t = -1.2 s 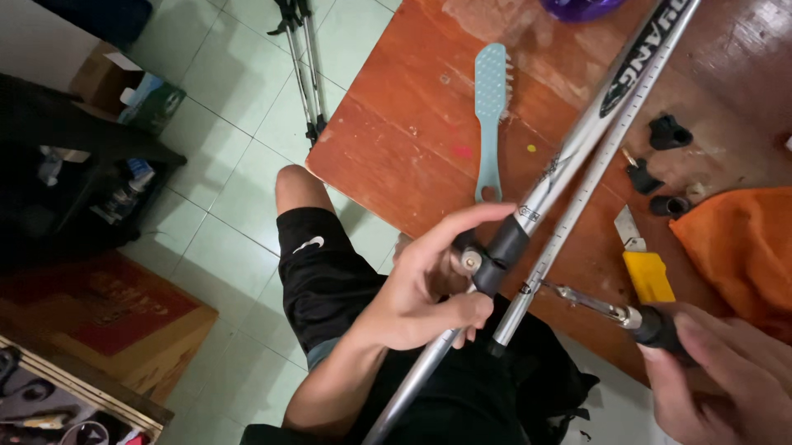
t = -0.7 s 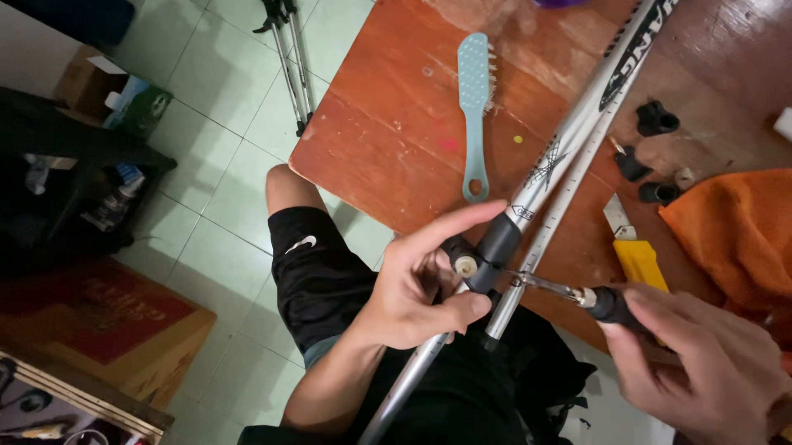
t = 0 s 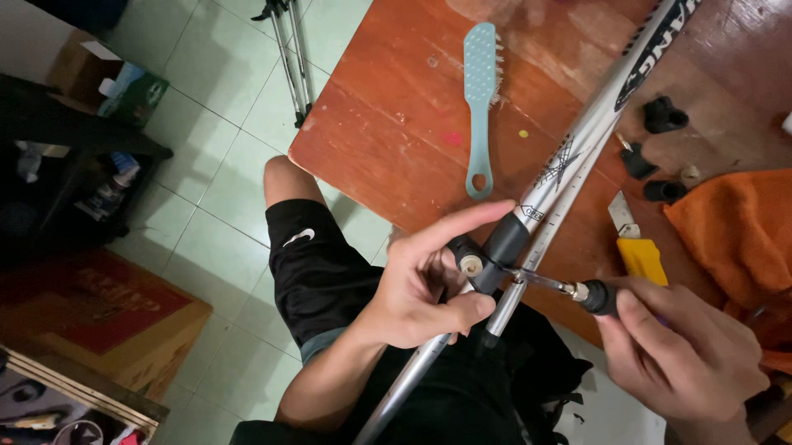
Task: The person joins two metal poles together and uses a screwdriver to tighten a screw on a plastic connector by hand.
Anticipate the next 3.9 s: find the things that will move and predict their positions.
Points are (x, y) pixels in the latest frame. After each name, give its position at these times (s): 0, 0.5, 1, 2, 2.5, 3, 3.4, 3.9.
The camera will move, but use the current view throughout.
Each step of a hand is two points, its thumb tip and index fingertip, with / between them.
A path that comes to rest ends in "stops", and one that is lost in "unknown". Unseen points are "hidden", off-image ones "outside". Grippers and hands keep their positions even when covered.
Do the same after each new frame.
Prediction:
black-handled screwdriver-like tool: (592, 295) (593, 301) (605, 309) (600, 302) (600, 302) (599, 302) (601, 301) (605, 306)
left hand: (498, 300)/(512, 204) (491, 302)/(505, 208) (486, 298)/(502, 208) (491, 303)/(508, 210) (488, 305)/(506, 212) (487, 301)/(503, 210) (477, 299)/(497, 209) (477, 304)/(502, 212)
right hand: (603, 308)/(620, 299) (606, 317)/(620, 301) (611, 325)/(633, 311) (609, 310)/(631, 305) (608, 320)/(627, 305) (611, 330)/(626, 305) (615, 320)/(627, 290) (624, 338)/(634, 302)

